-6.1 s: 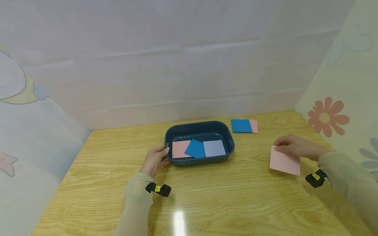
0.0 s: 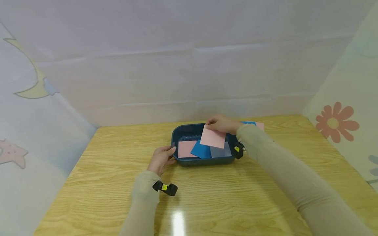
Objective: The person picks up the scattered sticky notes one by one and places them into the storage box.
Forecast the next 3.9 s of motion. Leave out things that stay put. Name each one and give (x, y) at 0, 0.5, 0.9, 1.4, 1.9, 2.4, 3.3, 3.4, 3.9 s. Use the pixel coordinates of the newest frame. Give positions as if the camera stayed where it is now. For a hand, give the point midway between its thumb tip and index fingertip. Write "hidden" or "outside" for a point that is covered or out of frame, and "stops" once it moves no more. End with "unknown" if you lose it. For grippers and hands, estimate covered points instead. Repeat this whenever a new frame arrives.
pink sticky note pad: hidden (207, 137) (202, 138) (196, 141) (191, 142) (192, 144) stops

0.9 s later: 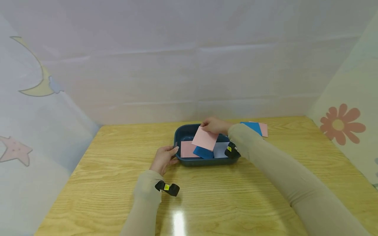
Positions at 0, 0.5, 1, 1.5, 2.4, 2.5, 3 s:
pink sticky note pad: (205, 138) (199, 141) (194, 142) (195, 144) stops
right hand: (205, 129) (201, 132) (200, 132) (203, 133) (215, 131) (216, 130) (221, 129)

